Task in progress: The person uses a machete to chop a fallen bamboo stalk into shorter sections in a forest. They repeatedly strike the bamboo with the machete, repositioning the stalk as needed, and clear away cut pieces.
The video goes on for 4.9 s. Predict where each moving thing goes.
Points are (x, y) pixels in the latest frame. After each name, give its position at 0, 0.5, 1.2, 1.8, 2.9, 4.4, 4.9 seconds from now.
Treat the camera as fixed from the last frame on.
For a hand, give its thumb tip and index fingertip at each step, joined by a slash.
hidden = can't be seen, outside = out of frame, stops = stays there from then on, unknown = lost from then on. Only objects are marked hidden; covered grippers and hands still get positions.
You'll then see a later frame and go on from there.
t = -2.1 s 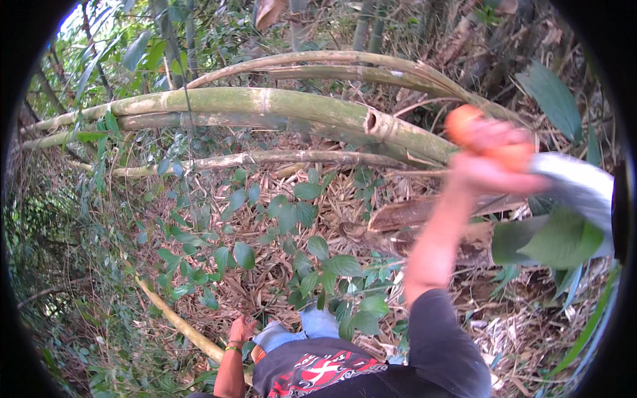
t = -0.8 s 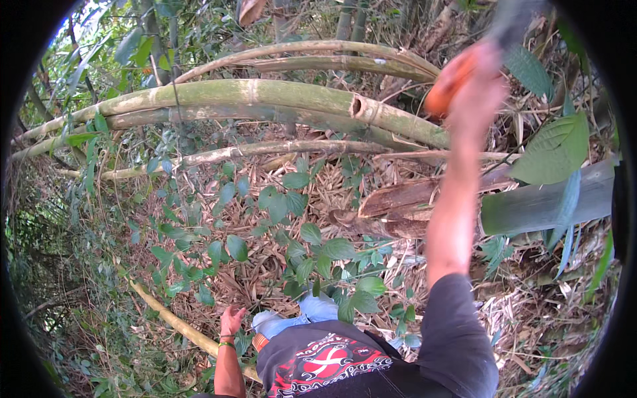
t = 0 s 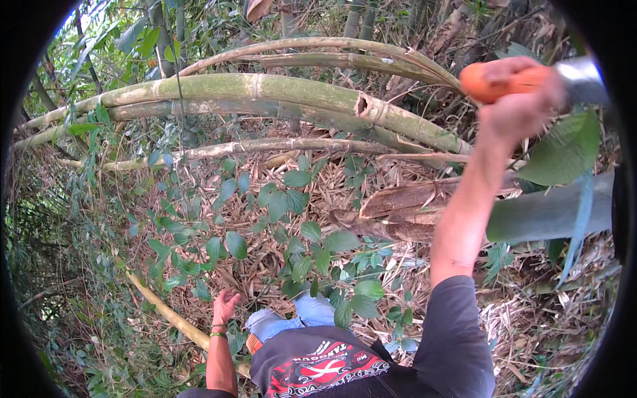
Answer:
machete with orange handle: (557, 82) (408, 95) (405, 97) (367, 142) (358, 172) (334, 233) (347, 194)
left hand: (240, 295)/(231, 291) (245, 299)/(238, 295) (243, 298)/(237, 294) (250, 299)/(242, 296) (248, 298)/(240, 293) (330, 110)/(344, 87) (330, 117)/(343, 86)
right hand: (555, 72)/(512, 68) (392, 115)/(385, 143) (388, 117)/(380, 139) (354, 161)/(352, 169) (341, 194)/(345, 206) (323, 258)/(325, 267) (339, 205)/(335, 215)

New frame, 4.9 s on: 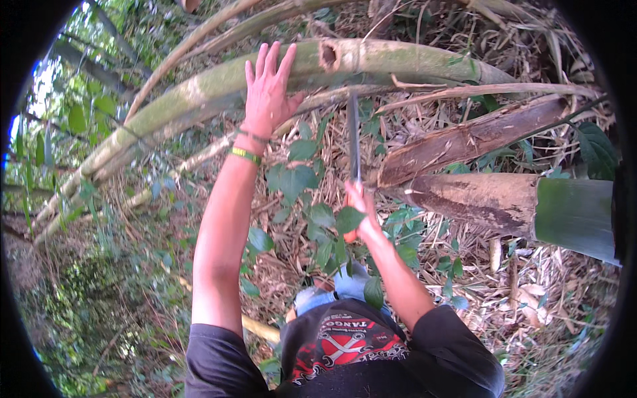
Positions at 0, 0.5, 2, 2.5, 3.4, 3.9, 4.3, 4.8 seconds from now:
machete with orange handle: (355, 167) (336, 114) (349, 103) (354, 116) (347, 116) (352, 122) (354, 128) (349, 116)
left hand: (296, 89)/(291, 48) (270, 281)/(249, 264) (292, 306)/(273, 291) (297, 297)/(280, 279) (294, 317)/(284, 318) (289, 304)/(279, 302) (317, 298)/(319, 299) (321, 275)/(329, 267)
right hand: (348, 185)/(348, 194) (351, 131)/(364, 133) (363, 130)/(376, 122) (338, 132)/(346, 134) (335, 132)/(342, 140) (343, 135)/(350, 140) (347, 142)/(356, 146) (338, 129)/(349, 136)

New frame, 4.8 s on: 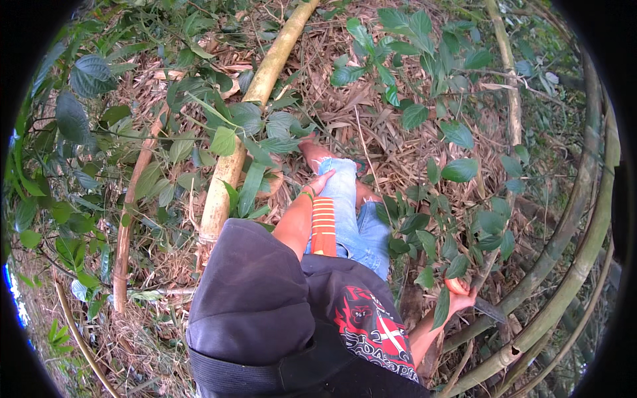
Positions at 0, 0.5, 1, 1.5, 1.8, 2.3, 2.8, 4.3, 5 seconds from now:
machete with orange handle: (480, 303) (465, 294) (458, 287) (435, 307) (427, 310) (435, 337) (457, 348) hidden outside
left hand: (334, 170)/(337, 176) (311, 158)/(312, 161) (382, 140)/(383, 136) (533, 310)/(553, 312) (533, 310)/(539, 281) (537, 303)/(542, 274) (537, 312)/(543, 293) (555, 283)/(557, 261) (548, 296)/(548, 273)
right hand: (477, 286)/(467, 291) (460, 279)/(453, 283) (445, 275)/(441, 276) (414, 292)/(407, 292) (400, 298)/(394, 299) (421, 323)/(413, 322) (444, 331)/(438, 331) outside outside

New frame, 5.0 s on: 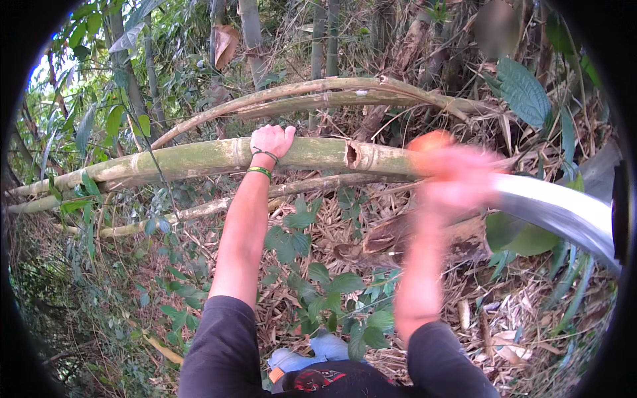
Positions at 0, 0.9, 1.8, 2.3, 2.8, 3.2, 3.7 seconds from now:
machete with orange handle: (518, 194) (352, 177) (388, 160) (341, 178) (427, 112) (350, 177) (330, 165)
left hand: (290, 128)/(276, 139) (276, 124)/(264, 135) (287, 124)/(276, 136) (277, 126)/(268, 138) (271, 123)/(261, 135) (280, 127)/(274, 134) (274, 125)/(267, 129)
right hand: (478, 159)/(466, 163) (342, 203)/(346, 204) (382, 166)/(380, 173) (335, 208)/(337, 212) (391, 140)/(397, 155) (338, 200)/(341, 204) (320, 193)/(324, 195)

